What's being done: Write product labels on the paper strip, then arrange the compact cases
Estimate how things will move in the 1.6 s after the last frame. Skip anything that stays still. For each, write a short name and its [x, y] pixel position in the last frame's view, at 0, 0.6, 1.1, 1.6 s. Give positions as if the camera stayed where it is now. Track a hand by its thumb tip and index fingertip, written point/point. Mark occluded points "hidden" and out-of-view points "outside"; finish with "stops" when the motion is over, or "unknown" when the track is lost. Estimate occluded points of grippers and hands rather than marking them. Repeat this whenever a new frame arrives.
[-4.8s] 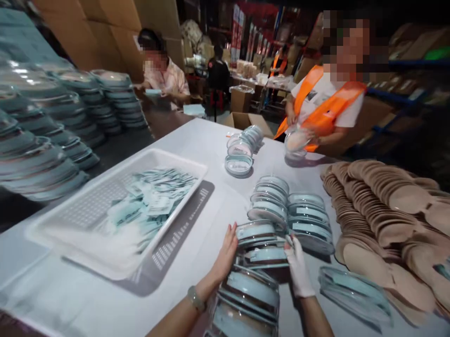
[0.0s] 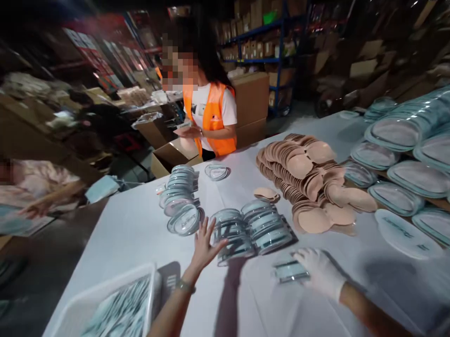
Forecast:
stack of light blue clear cases: [231, 235] [233, 247] [216, 241] [225, 250]
stack of light blue clear cases: [266, 226] [266, 226] [299, 293] [286, 335]
single light blue clear case: hidden [255, 213] [273, 245] hidden
left hand: [225, 238]/[215, 219] [231, 240]/[221, 222] [229, 267]/[225, 240] [240, 263]/[230, 242]

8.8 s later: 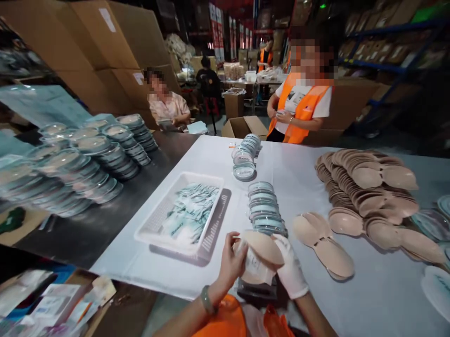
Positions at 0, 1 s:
beige adhesive bra pad: [262, 249] [285, 242]
clear plastic film with label: [255, 267] [262, 256]

